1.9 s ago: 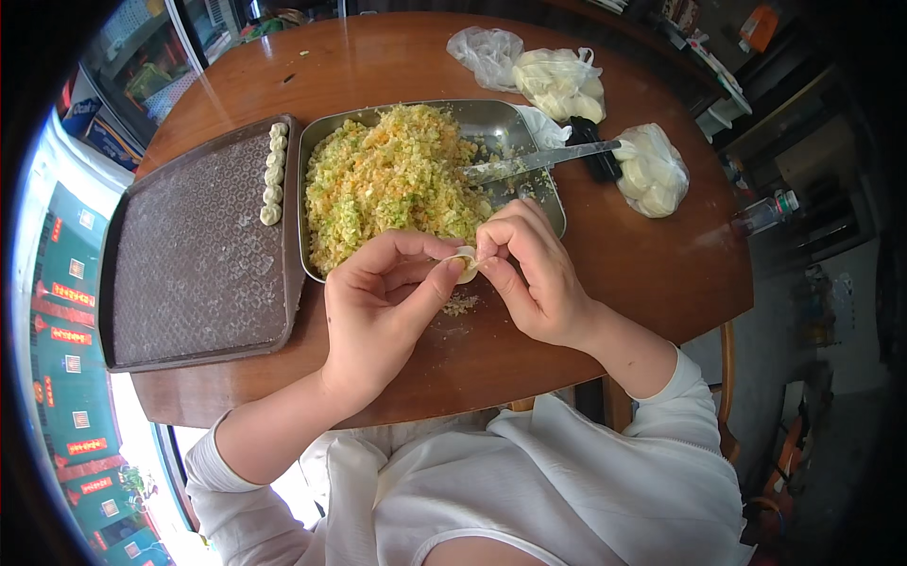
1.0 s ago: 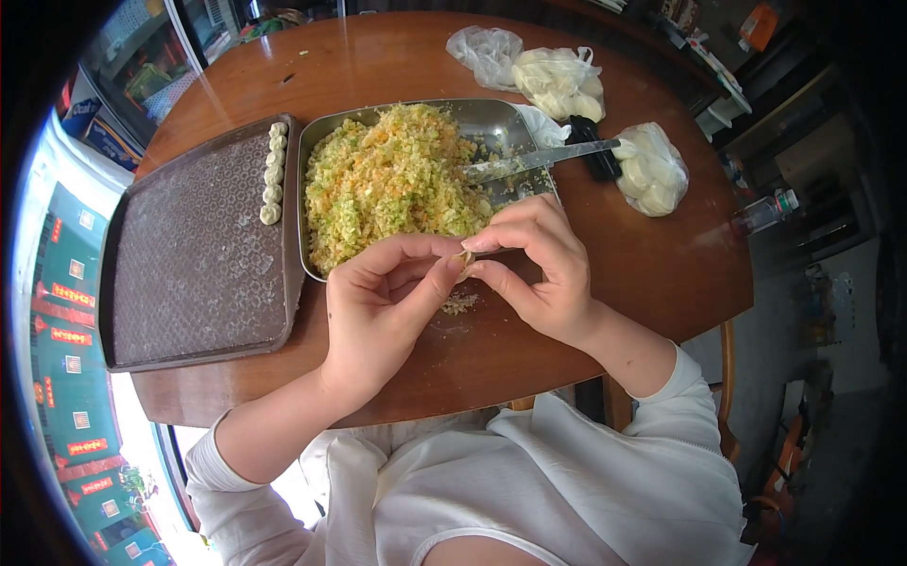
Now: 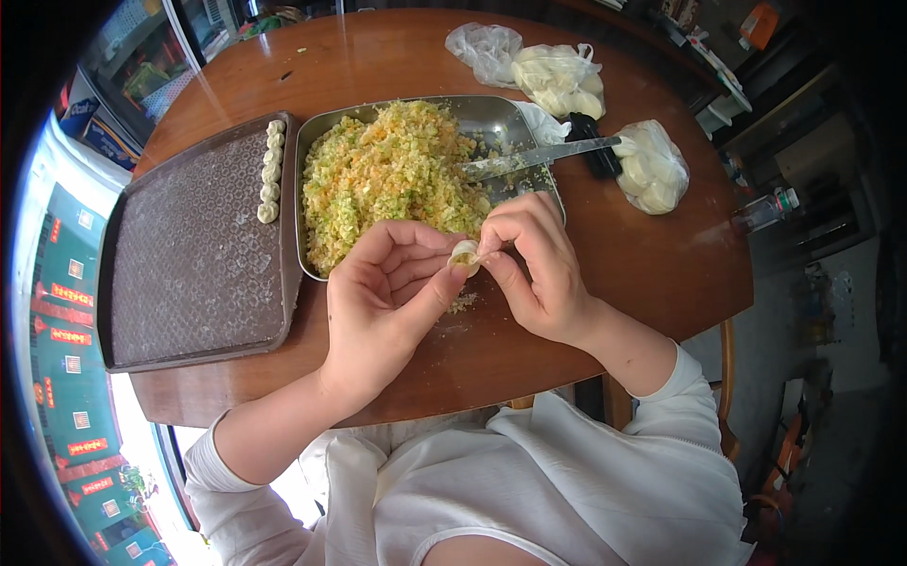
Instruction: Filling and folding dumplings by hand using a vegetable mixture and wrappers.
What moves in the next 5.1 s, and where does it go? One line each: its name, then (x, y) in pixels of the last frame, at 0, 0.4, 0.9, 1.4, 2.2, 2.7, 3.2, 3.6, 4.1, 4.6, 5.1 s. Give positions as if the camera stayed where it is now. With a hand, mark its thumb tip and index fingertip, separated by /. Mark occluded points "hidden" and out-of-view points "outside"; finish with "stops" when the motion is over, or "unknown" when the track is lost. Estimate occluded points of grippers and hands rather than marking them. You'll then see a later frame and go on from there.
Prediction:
right hand: (486, 254)/(489, 245) (482, 260)/(488, 252) (476, 266)/(485, 255) (476, 265)/(479, 249) (476, 259)/(483, 250) (484, 251)/(492, 239) (481, 254)/(493, 244) (484, 253)/(492, 236) (479, 266)/(486, 254) (480, 260)/(489, 253) (478, 271)/(486, 259)

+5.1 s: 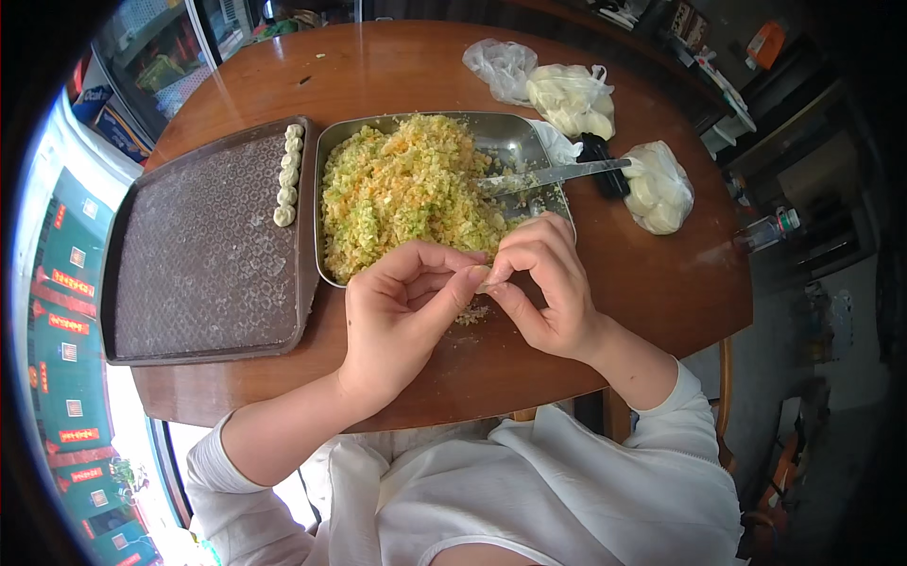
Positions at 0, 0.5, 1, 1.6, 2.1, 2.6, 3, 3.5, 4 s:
small pleated dumpling: (482, 279) (482, 272) (484, 278) (482, 270) (485, 275) (462, 265) (473, 274) stops
left hand: (474, 276)/(472, 265) (465, 282)/(472, 258) (470, 287)/(477, 265) (476, 289)/(469, 253) (477, 290)/(476, 259) (449, 274)/(450, 249) (457, 277)/(460, 258) (465, 290)/(469, 254) (473, 291)/(468, 253)

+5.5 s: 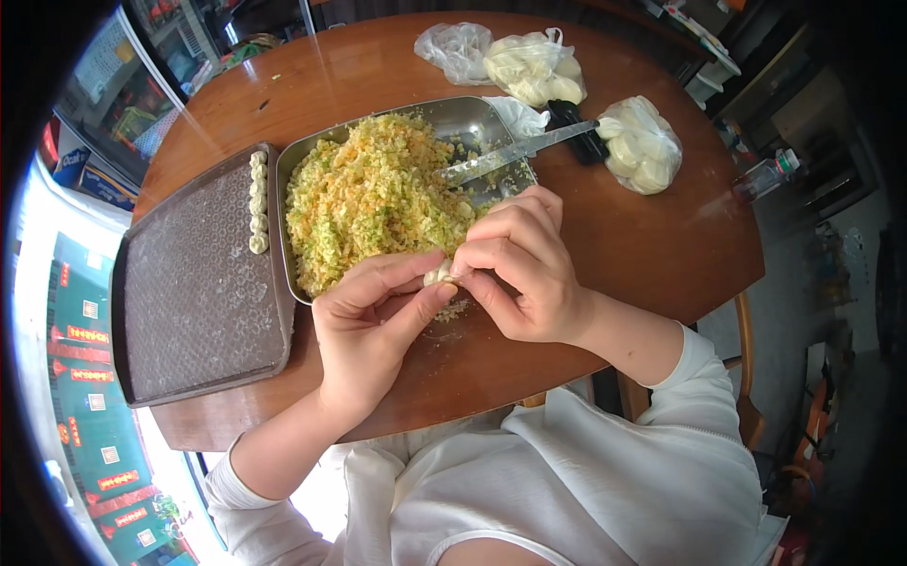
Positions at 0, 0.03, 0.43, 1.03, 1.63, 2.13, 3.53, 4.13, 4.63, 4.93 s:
small pleated dumpling: (439, 275) (440, 275) (442, 279) (438, 272) (441, 274) (440, 271) (458, 299) (453, 297) (456, 300) (470, 298)
left hand: (441, 294)/(436, 256) (442, 294)/(437, 257) (445, 298)/(446, 263) (441, 293)/(431, 263) (431, 275)/(420, 231) (441, 288)/(419, 236) (465, 314)/(444, 249) (458, 309)/(442, 247) (467, 315)/(449, 245) (469, 317)/(448, 244)
right hand: (465, 273)/(464, 266) (466, 274)/(463, 267) (465, 275)/(464, 271) (468, 270)/(470, 266) (467, 279)/(457, 255) (465, 275)/(464, 269) (451, 313)/(440, 288) (454, 311)/(436, 287) (453, 310)/(445, 292) (453, 309)/(457, 283)

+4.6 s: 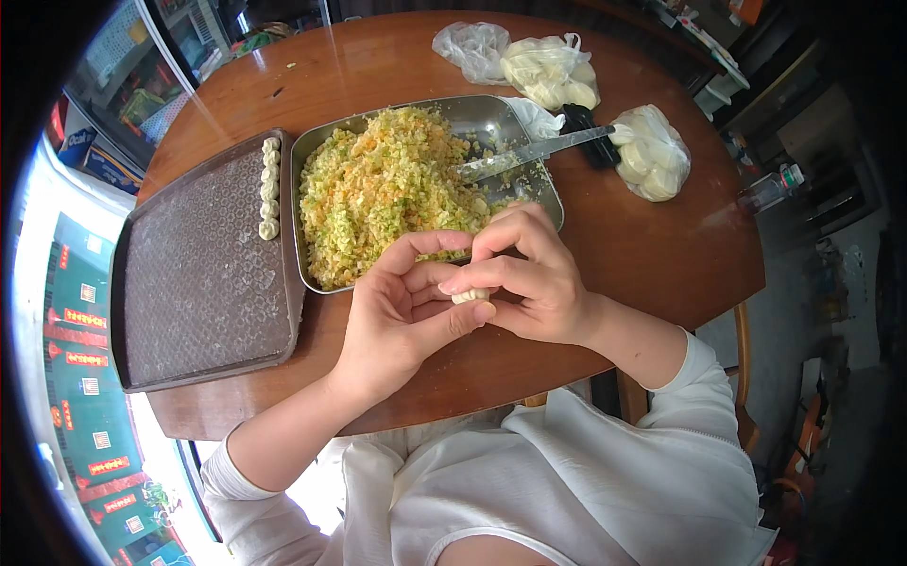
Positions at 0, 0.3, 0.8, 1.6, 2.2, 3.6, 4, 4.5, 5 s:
small pleated dumpling: (471, 294) (485, 293) (472, 293) (480, 285) (481, 281) (460, 265) (466, 268) (470, 266) (463, 274)
left hand: (482, 309)/(466, 239) (483, 311)/(465, 238) (477, 304)/(458, 237) (479, 304)/(454, 233) (477, 304)/(456, 233) (427, 250)/(456, 246) (437, 262)/(455, 236) (450, 276)/(449, 249) (461, 285)/(442, 251)
right hand: (466, 304)/(461, 285) (467, 304)/(473, 277) (472, 309)/(460, 286) (476, 293)/(468, 270) (474, 295)/(467, 266) (473, 297)/(465, 241) (477, 285)/(465, 252) (470, 284)/(476, 251) (467, 293)/(459, 259)

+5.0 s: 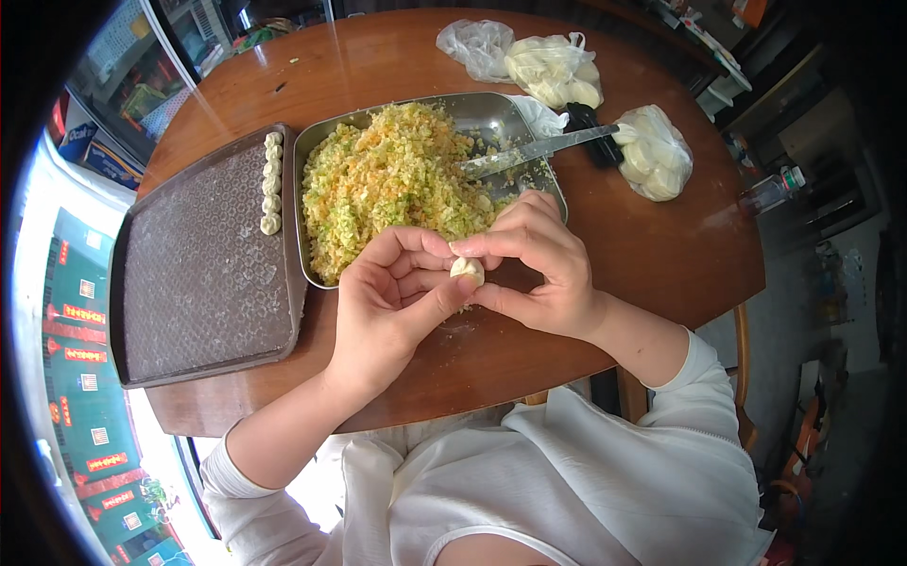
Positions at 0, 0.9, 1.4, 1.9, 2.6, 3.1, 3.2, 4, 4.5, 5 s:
small pleated dumpling: (468, 270) (230, 198) (269, 251) (271, 247) stops
round flat dumpling wrapper: hidden (379, 322) (379, 322) (379, 322) (379, 322) (379, 322) (379, 322) (379, 322) (387, 320) (400, 313)
left hand: (466, 281)/(447, 247) (242, 213)/(230, 190) (272, 274)/(272, 240) (267, 264)/(266, 236) (260, 260)/(252, 224) (266, 259)/(254, 222) (265, 262)/(253, 224) (367, 351)/(375, 328) (370, 341)/(376, 326) (377, 312)/(380, 307)
right hand: (471, 290)/(464, 255) (497, 240)/(496, 220) (498, 242)/(495, 227) (496, 245)/(494, 230) (485, 271)/(480, 264) (485, 271)/(480, 264) (485, 272)/(480, 265) (483, 273)/(480, 265) (482, 275)/(479, 266) (475, 291)/(469, 261)

